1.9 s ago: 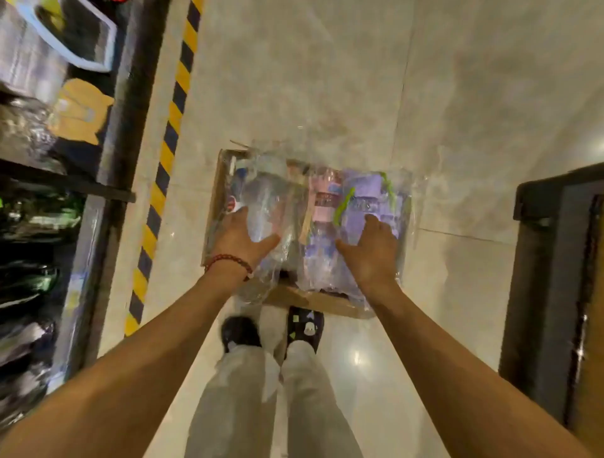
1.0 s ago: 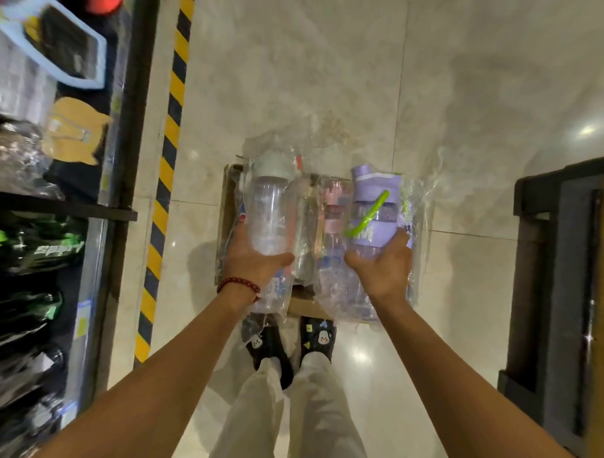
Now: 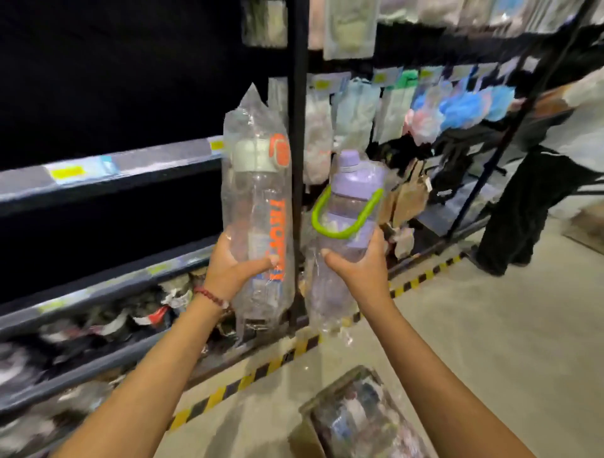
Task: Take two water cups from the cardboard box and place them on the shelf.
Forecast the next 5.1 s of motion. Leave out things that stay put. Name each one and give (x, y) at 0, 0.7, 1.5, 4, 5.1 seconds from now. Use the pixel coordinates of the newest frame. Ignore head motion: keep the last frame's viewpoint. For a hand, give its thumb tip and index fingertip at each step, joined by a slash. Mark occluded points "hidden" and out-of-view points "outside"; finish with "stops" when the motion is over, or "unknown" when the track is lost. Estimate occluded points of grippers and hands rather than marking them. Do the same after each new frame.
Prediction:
clear bottle with cream lid and orange lettering: (259, 227) outside outside outside outside
purple bottle with green handle: (343, 238) outside outside outside outside
left hand: (279, 264)/(256, 228) outside outside outside outside
right hand: (317, 250)/(352, 224) outside outside outside outside

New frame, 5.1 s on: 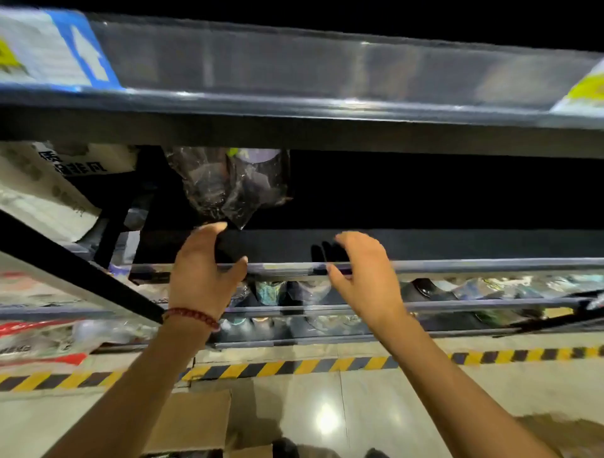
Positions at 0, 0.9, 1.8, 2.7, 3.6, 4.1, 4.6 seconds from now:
left hand: (243, 259)/(224, 228) outside outside outside outside outside outside
right hand: (327, 261)/(335, 235) outside outside outside outside outside outside

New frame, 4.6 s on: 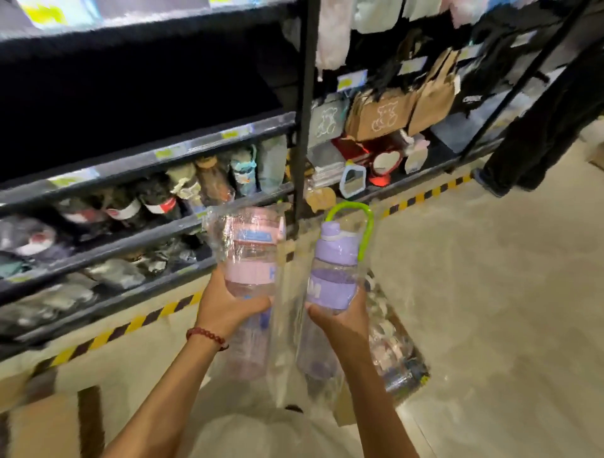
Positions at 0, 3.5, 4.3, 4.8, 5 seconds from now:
pink bottle with blue latch: (251, 288) outside outside outside outside
purple bottle with green handle: (329, 297) outside outside outside outside
left hand: (273, 301)/(249, 263) outside outside outside outside
right hand: (308, 309)/(332, 281) outside/(2, 169) outside/(12, 126) outside/(8, 118) outside/(2, 119)

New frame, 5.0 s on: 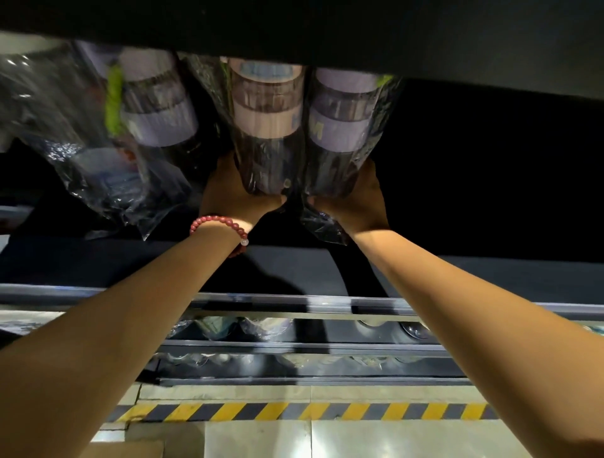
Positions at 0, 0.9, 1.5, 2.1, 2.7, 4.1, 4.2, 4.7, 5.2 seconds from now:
purple bottle with green handle: (338, 130) (379, 175) stops
left hand: (292, 196)/(248, 150) outside unknown
right hand: (305, 198)/(351, 157) outside unknown

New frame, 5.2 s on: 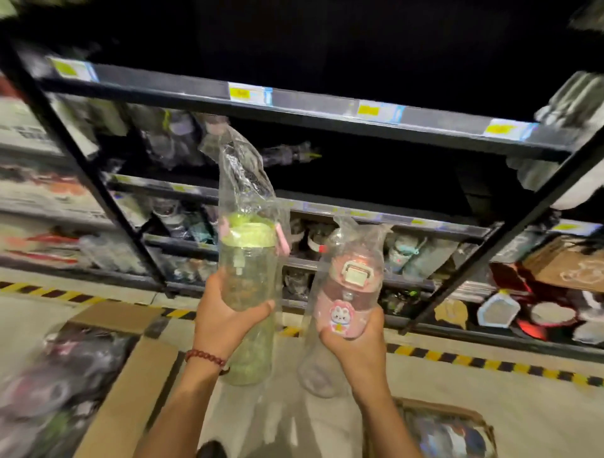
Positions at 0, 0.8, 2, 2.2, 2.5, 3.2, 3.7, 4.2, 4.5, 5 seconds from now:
purple bottle with green handle: (283, 155) (283, 155) (283, 155) (283, 155) (283, 155) (283, 155) (283, 155) (277, 158) (269, 157) (266, 170)
green bottle with pink strap: (249, 297) (140, 204) (134, 146) (134, 140) (144, 143) (140, 139) (157, 152) stops
pink bottle with bunny sticker: (342, 319) (216, 213) (210, 146) (196, 149) (181, 149) (177, 146) (170, 145) stops
left hand: (279, 304)/(234, 261) (157, 195)/(140, 196) unknown
right hand: (320, 331)/(351, 300) (195, 217)/(220, 204) (194, 147)/(213, 148) (176, 151)/(199, 151) (163, 153)/(174, 152) (165, 158)/(194, 136) (263, 156)/(270, 157) (273, 152)/(275, 151) (251, 151)/(255, 159) (255, 182)/(266, 181)

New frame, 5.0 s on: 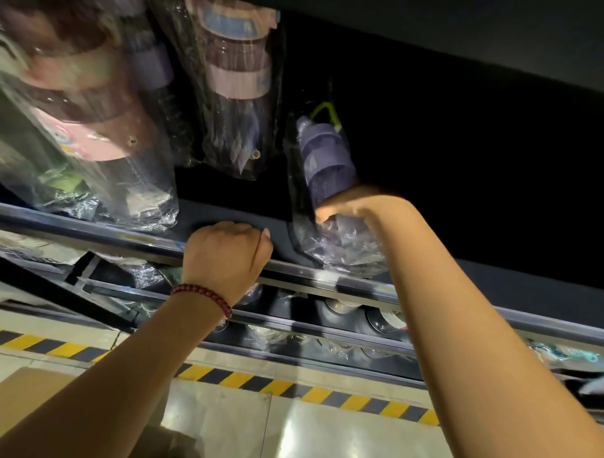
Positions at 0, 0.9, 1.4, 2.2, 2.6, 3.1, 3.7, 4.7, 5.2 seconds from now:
purple bottle with green handle: (334, 189) (364, 130) (324, 142) (369, 126) (371, 106) (341, 133) (323, 115) (325, 111) (313, 142)
left hand: (261, 229)/(243, 259) (261, 231)/(242, 262) (260, 232)/(242, 263) (260, 231)/(243, 263) (262, 231)/(245, 260) (262, 231)/(246, 259) (261, 231)/(245, 261) (261, 231)/(245, 261) (263, 283)/(261, 275)
right hand: (313, 218)/(334, 214) (306, 169)/(355, 148) (304, 203)/(337, 170) (326, 152)/(374, 122) (329, 132)/(388, 91) (303, 171)/(346, 127) (300, 152)/(338, 108) (299, 166)/(337, 128) (352, 294)/(369, 253)

